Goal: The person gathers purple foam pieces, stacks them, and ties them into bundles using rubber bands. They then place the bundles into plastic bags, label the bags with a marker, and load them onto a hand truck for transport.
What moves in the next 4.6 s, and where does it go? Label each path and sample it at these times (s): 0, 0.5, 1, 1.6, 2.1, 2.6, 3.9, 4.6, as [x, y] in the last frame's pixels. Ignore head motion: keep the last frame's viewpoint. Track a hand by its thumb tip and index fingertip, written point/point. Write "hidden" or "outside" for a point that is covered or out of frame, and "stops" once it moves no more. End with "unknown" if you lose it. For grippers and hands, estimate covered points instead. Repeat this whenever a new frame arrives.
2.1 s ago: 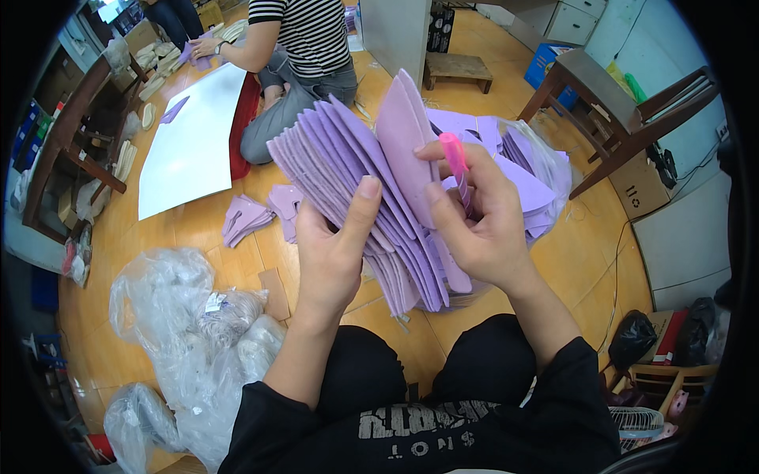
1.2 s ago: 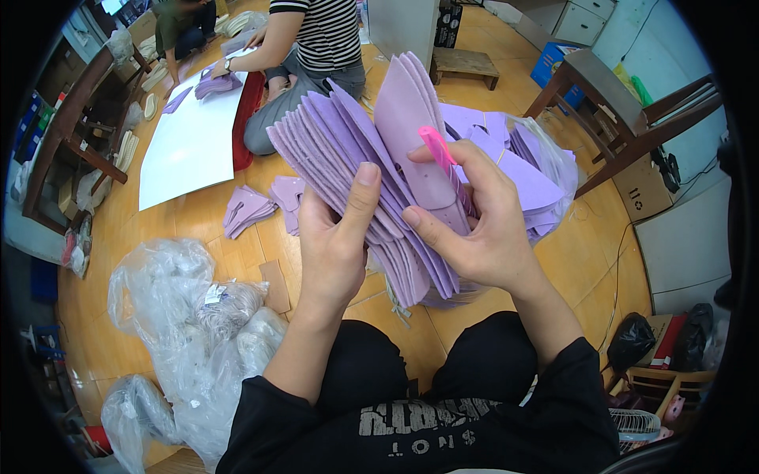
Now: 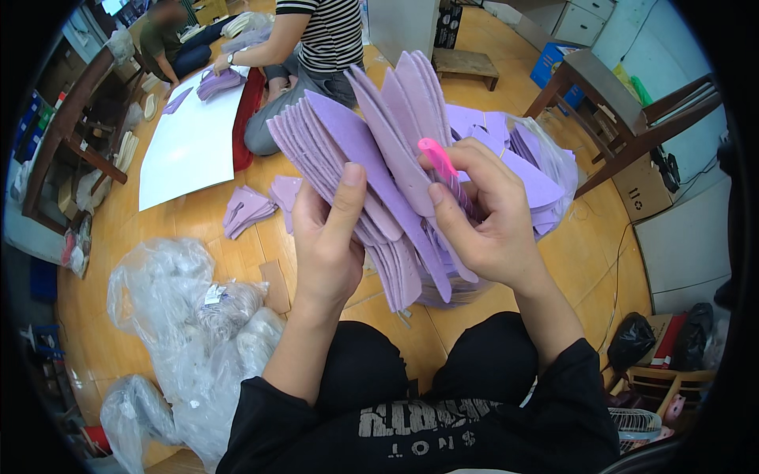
bundle of purple foam pieces: [377, 187] [380, 187] [381, 184] [368, 176] [371, 190] [378, 188] [372, 182] [579, 102]
pink striped pen: [453, 184] [467, 188] [481, 187] [463, 195] [497, 189] [489, 192] [452, 193] [613, 79]
pink pen cap: [435, 156] [458, 167] [479, 165] [455, 185] [494, 173] [482, 176] [442, 178] [611, 75]
left hand: [344, 165]/[363, 149] [365, 174]/[362, 156] [350, 171]/[353, 150] [351, 181]/[343, 148] [362, 183]/[356, 148] [363, 175]/[359, 144] [359, 171]/[350, 153] [342, 103]/[358, 71]
right hand: [438, 191]/[425, 153] [425, 205]/[430, 140] [435, 194]/[438, 146] [406, 215]/[427, 148] [438, 199]/[448, 146] [453, 190]/[449, 161] [412, 204]/[414, 170] [598, 77]/[585, 76]

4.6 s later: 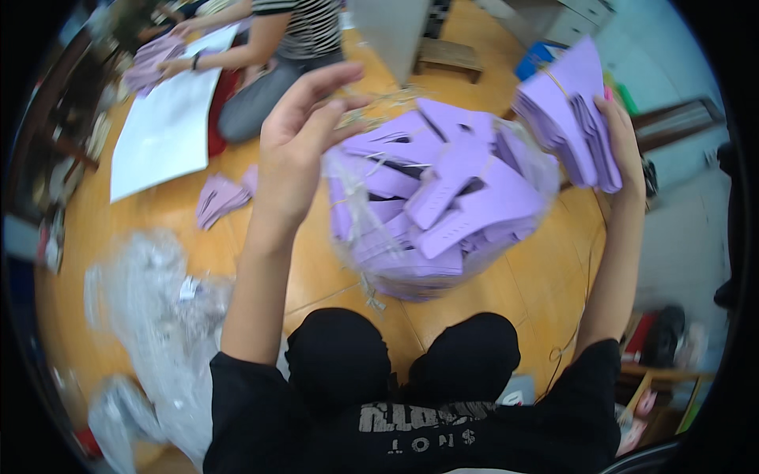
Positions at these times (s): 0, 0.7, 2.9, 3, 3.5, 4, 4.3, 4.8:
bundle of purple foam pieces: [574, 118] [460, 203] stops
pink striped pen: [610, 97] [604, 183] [586, 234] [596, 212] [544, 201] [538, 213] [536, 217] [534, 219]
pink pen cap: [608, 94] [609, 153] [370, 167] [385, 171] [407, 169] stops
brown cardboard label: [251, 276] [249, 272] [455, 209] [455, 209] [446, 198] stops
left hand: [334, 104]/[352, 68] [257, 283]/[244, 280] [385, 156]/[371, 177] [412, 172]/[385, 181] [441, 187]/[405, 182] [444, 195]/[405, 185] stops
right hand: [596, 94]/[580, 90] [599, 176]/[585, 160] [595, 223]/[588, 199] [589, 205]/[559, 193] [493, 150]/[492, 177] [495, 162]/[494, 183] stops

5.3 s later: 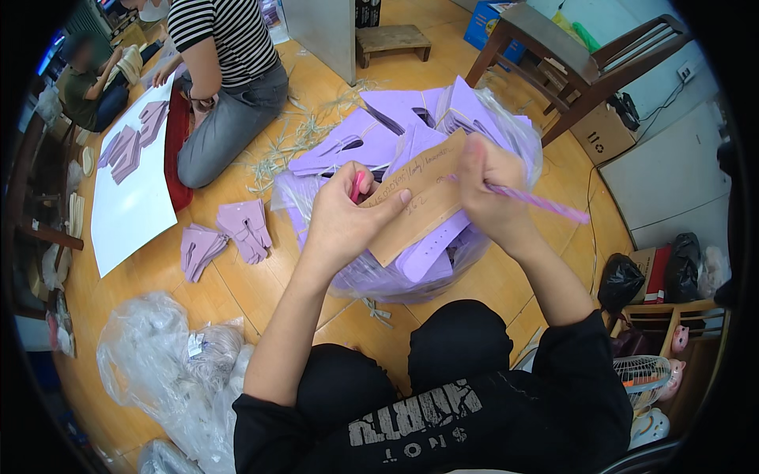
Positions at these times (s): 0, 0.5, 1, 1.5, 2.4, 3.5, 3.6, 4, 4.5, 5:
bundle of purple foam pieces: [427, 204] [427, 204] [427, 204] [427, 204] [427, 204] [427, 204] [427, 204] [427, 204] [450, 193] [432, 196]
pink striped pen: [522, 198] [524, 189] [522, 197] [530, 180] [514, 240] [576, 159] [516, 161] [477, 181] [484, 115] [459, 177]
pink pen cap: [359, 184] [359, 184] [359, 184] [359, 186] [325, 160] hidden hidden hidden hidden hidden
brown cardboard label: [417, 199] [419, 197] [419, 197] [421, 196] [401, 212] [439, 184] [439, 169] [424, 172] [352, 140] [380, 156]
left hand: [407, 196]/[361, 198] [407, 197]/[361, 198] [406, 198]/[361, 200] [404, 197]/[357, 201] [332, 170]/[334, 168] [451, 246]/[431, 167] [452, 244]/[431, 160] [433, 218]/[380, 145] [372, 176]/[287, 134] [393, 183]/[322, 135]
right hand: [465, 138]/[470, 170] [469, 134]/[471, 166] [469, 135]/[471, 156] [475, 129]/[474, 154] [463, 180]/[452, 199] [527, 163]/[511, 144] [509, 173]/[506, 153] [476, 185]/[485, 166] [488, 138]/[489, 129] [474, 152]/[469, 154]

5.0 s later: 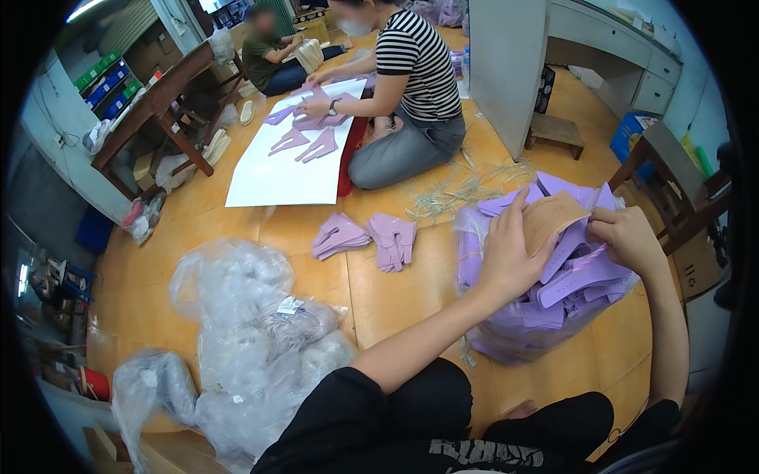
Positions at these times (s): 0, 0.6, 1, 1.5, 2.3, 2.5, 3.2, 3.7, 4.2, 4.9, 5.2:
bundle of purple foam pieces: [578, 255] [578, 253] [579, 255] [587, 258] [600, 259] [595, 262] [583, 250] [583, 250] [582, 251] [574, 329] [568, 350]
pink striped pen: [589, 255] [590, 267] [591, 267] [613, 242] [636, 227] [626, 219] [630, 223] [642, 233] [636, 231] [627, 293] [621, 299]
brown cardboard label: [550, 219] [552, 218] [561, 220] [584, 231] [596, 216] [598, 238] [597, 228] [597, 228] [598, 231] [608, 320] [601, 346]
clear plastic bag of purple foam pieces: [540, 270] [540, 270] [540, 270] [540, 270] [540, 270] [540, 270] [540, 270] [546, 268] [551, 264] [549, 303] [537, 318]
left hand: [553, 241]/[520, 189] [554, 238]/[521, 191] [559, 244]/[534, 196] [575, 256]/[580, 204] [570, 230]/[594, 195] [580, 250]/[613, 219] [546, 289]/[549, 295] [478, 257]/[472, 249] [499, 263]/[492, 259] [498, 341]/[492, 371] [483, 378]/[491, 408]
right hand: [604, 240]/[601, 240] [605, 241]/[597, 232] [605, 243]/[598, 232] [612, 224]/[619, 223] [612, 246]/[623, 206] [607, 237]/[622, 196] [624, 225]/[627, 213] [636, 245]/[643, 240] [631, 244]/[629, 252] [626, 299]/[623, 310] [623, 308]/[621, 310]

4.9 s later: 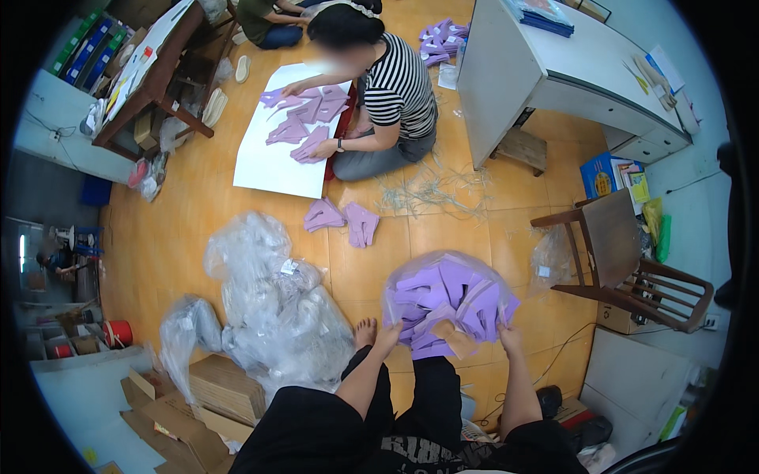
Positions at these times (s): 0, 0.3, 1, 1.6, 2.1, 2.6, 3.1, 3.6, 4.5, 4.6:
bundle of purple foam pieces: [441, 332] [434, 341] [370, 360] [236, 361] [148, 336] [112, 218] [108, 169] [103, 135] [149, 47] [162, 32]
pink striped pen: [503, 318] [492, 321] [441, 334] [334, 312] [220, 313] [164, 192] [122, 158] [105, 145] [159, 58] [169, 46]
brown cardboard label: [455, 339] [445, 350] [373, 369] [224, 374] [126, 346] [94, 215] [92, 165] [93, 132] [144, 41] [158, 26]
clear plastic bag of purple foam pieces: [448, 302] [437, 309] [385, 329] [267, 321] [184, 302] [148, 217] [137, 163] [128, 135] [172, 53] [184, 39]
left hand: [401, 322]/[397, 335] [391, 338]/[395, 354] [338, 361]/[346, 370] [210, 377]/[218, 398] [148, 379]/[152, 407] [104, 270]/[100, 295] [83, 205]/[76, 223] [93, 145]/[84, 158] [140, 52]/[131, 63] [152, 37]/[143, 48]
right hand: [497, 322]/[497, 325] [489, 328]/[492, 327] [437, 340]/[447, 344] [326, 329]/[347, 345] [210, 322]/[233, 339] [156, 195]/[167, 206] [119, 156]/[127, 162] [102, 143]/[103, 151] [155, 56]/[153, 66] [167, 43]/[163, 53]

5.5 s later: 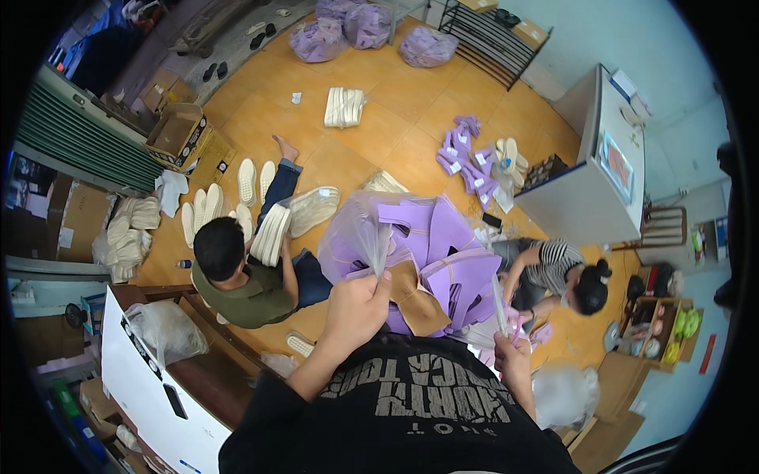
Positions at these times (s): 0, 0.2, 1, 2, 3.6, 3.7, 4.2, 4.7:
bundle of purple foam pieces: [436, 290] [455, 209] [400, 9] outside outside outside outside [169, 17]
pink striped pen: [517, 332] [540, 263] [462, 19] outside outside outside outside hidden
brown cardboard label: [416, 299] [437, 221] [388, 13] outside outside outside [171, 0] [168, 19]
clear plastic bag of purple foam pieces: [415, 263] [424, 185] [392, 7] outside outside outside outside [171, 18]
left hand: [391, 275]/[375, 299] [412, 184]/[396, 216] [364, 8]/[354, 20] outside outside outside [162, 6]/[165, 8] [168, 18]/[166, 22]
right hand: [498, 333]/[503, 355] [518, 267]/[527, 288] [449, 23]/[453, 27] outside outside outside outside [177, 14]/[180, 14]

